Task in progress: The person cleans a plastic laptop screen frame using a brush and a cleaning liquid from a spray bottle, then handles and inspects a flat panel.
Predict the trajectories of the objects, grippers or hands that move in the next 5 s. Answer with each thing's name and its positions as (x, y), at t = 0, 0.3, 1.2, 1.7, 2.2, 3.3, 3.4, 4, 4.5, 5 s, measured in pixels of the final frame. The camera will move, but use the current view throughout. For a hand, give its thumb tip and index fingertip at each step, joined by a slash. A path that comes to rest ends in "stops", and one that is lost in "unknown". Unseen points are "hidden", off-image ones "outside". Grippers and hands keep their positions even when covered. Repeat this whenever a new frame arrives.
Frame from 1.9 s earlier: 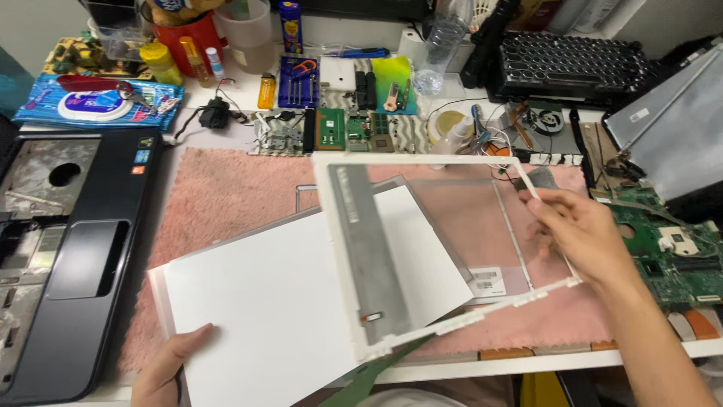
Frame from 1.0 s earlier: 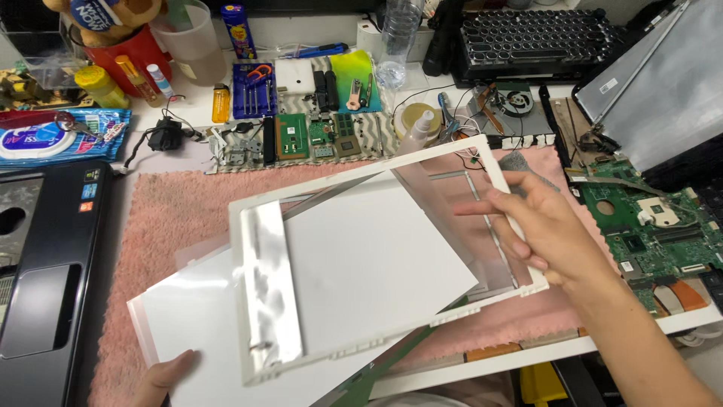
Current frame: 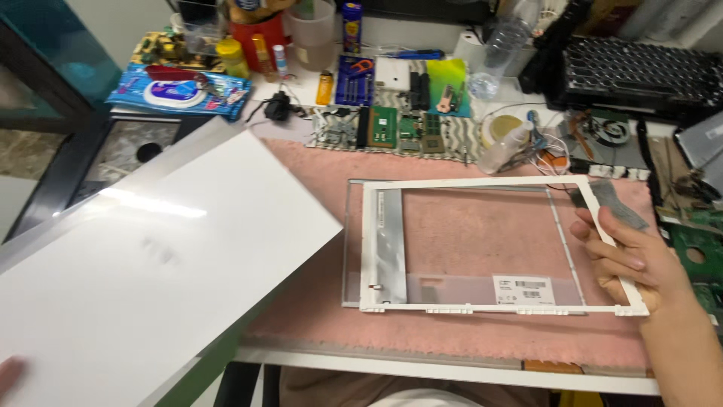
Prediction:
white flat LCD panel with sheets and green strip: (295, 261) (269, 253) (192, 244) (243, 236) (257, 220) (151, 229) (143, 232) (143, 245) (146, 219) (146, 219)
white plastic screen frame with foil strip: (495, 246) (471, 249) stops
right hand: (606, 210)/(581, 216) (587, 209)/(589, 205) (292, 109)/(278, 86) (307, 115)/(297, 97) (321, 97)/(299, 109) (183, 129)/(176, 125) (184, 128)/(177, 125) (201, 125)/(208, 101) (390, 207)/(375, 210) (573, 255)/(569, 238)

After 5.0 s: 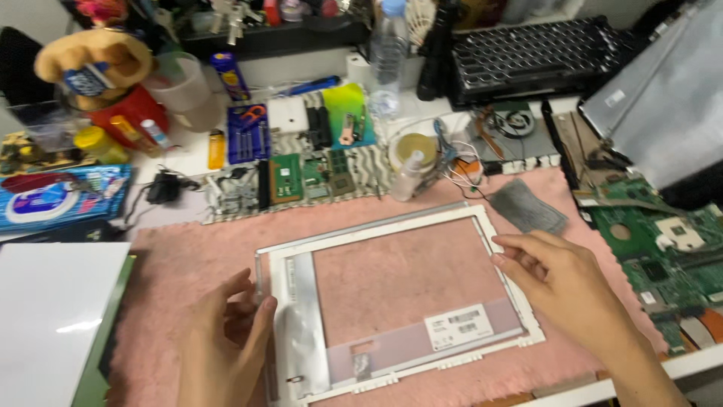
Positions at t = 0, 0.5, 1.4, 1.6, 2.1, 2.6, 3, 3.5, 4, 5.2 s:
white plastic screen frame with foil strip: (398, 305) (389, 303) (418, 305) (424, 304) (421, 309) (434, 312) (362, 308) (121, 337) (104, 355) (148, 281)
left hand: (270, 306)/(251, 274) (271, 303)/(255, 273) (269, 313)/(254, 279) (264, 313)/(253, 280) (257, 315)/(245, 286) (261, 323)/(263, 300) (154, 372)/(165, 345) outside outside (280, 266)/(279, 236)
right hand: (500, 264)/(494, 244) (496, 277)/(497, 251) (523, 266)/(521, 240) (540, 261)/(530, 248) (550, 265)/(536, 254) (571, 266)/(544, 253) (500, 246)/(478, 228) (177, 215)/(168, 197) (128, 231)/(106, 211) (515, 238)/(505, 201)

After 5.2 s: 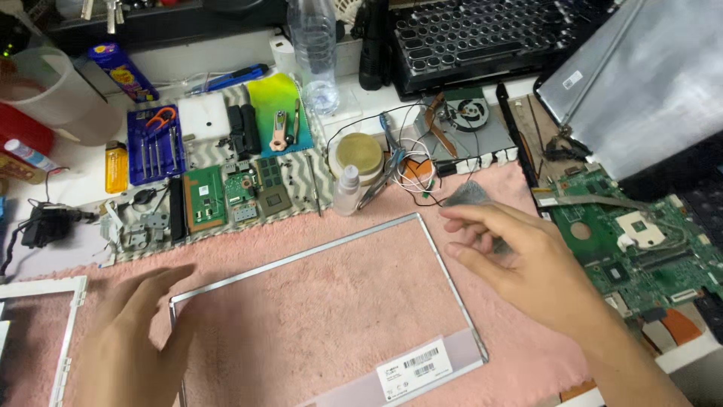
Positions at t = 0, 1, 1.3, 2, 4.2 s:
small clear spray bottle: (347, 190) (347, 190) (347, 190) (385, 181) outside
left hand: (195, 303)/(192, 268) (210, 290)/(215, 280) (213, 284)/(224, 275) (209, 284)/(220, 276) outside
right hand: (455, 253)/(444, 212) (400, 223)/(397, 178) (383, 200)/(360, 168) (381, 181)/(379, 128) outside

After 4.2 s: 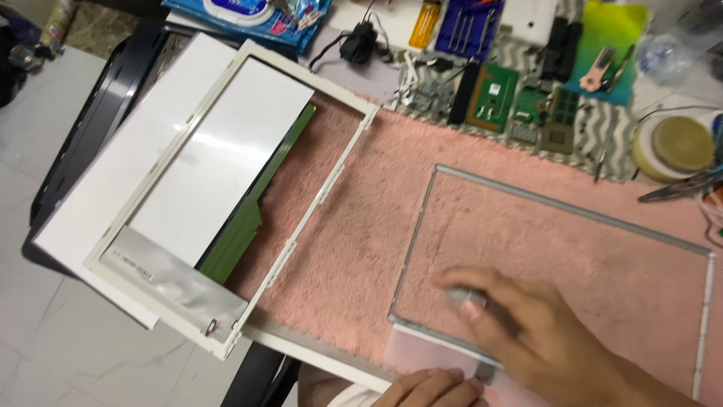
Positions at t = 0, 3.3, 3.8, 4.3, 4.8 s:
small clear spray bottle: (472, 308) (722, 194) (721, 149) (680, 173) (659, 176)
blue and grey toothbrush: (683, 188) (683, 188) (683, 188) (683, 188) (696, 165)
right hand: (469, 306)/(438, 281) (721, 187)/(702, 160) (721, 139)/outside outside/(706, 162) (699, 195)/(678, 177)

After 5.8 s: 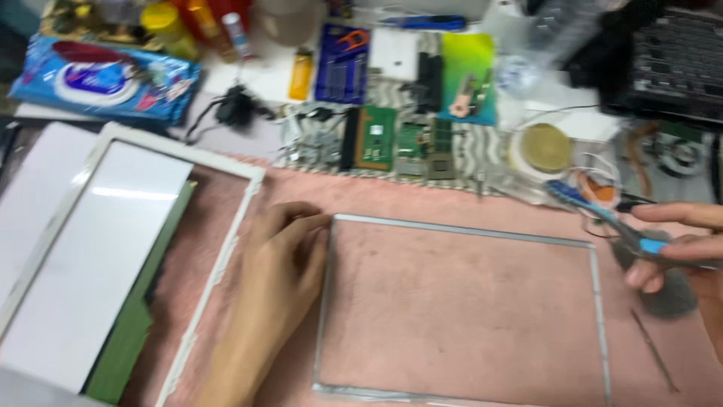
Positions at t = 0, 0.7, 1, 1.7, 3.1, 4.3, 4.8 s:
blue and grey toothbrush: (638, 235) (373, 245) (378, 235) (386, 205) (504, 216) (660, 242) (719, 280)
left hand: (318, 235)/(328, 219) (325, 239)/(328, 231) (326, 241)/(328, 238) (327, 236)/(330, 233) (330, 239)/(332, 229) (302, 246)/(296, 238) (293, 240)/(290, 233)
right hand: (701, 257)/(660, 250) (376, 241)/(366, 227) (385, 235)/(378, 225) (390, 229)/(383, 218) (499, 255)/(465, 238) (585, 262)/(573, 242) (630, 275)/(630, 256)

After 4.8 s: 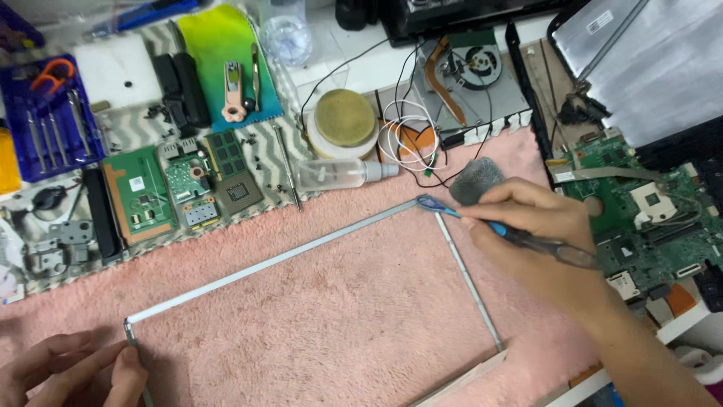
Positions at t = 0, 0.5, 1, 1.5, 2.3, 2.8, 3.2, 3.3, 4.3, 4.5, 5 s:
blue and grey toothbrush: (508, 232) (531, 270) (469, 264) (470, 271) (475, 281) (487, 283) (514, 309) (511, 303) (554, 390) outside (603, 376)
left hand: (125, 350)/(115, 345) (101, 340)/(90, 335) (355, 228)/(379, 205) (350, 217)/(379, 203) (360, 212)/(365, 218) (357, 219)/(365, 217) (364, 215)/(367, 220) (360, 216)/(369, 218) (372, 214)/(369, 224) (370, 212)/(366, 225) (407, 369)/(419, 338)
right hand: (470, 219)/(461, 201) (484, 246)/(470, 220) (444, 247)/(429, 231) (448, 253)/(435, 235) (455, 270)/(437, 251) (462, 271)/(444, 259) (480, 290)/(460, 275) (481, 289)/(460, 273) (516, 360)/(497, 345) (527, 394)/(513, 379) (545, 367)/(532, 352)

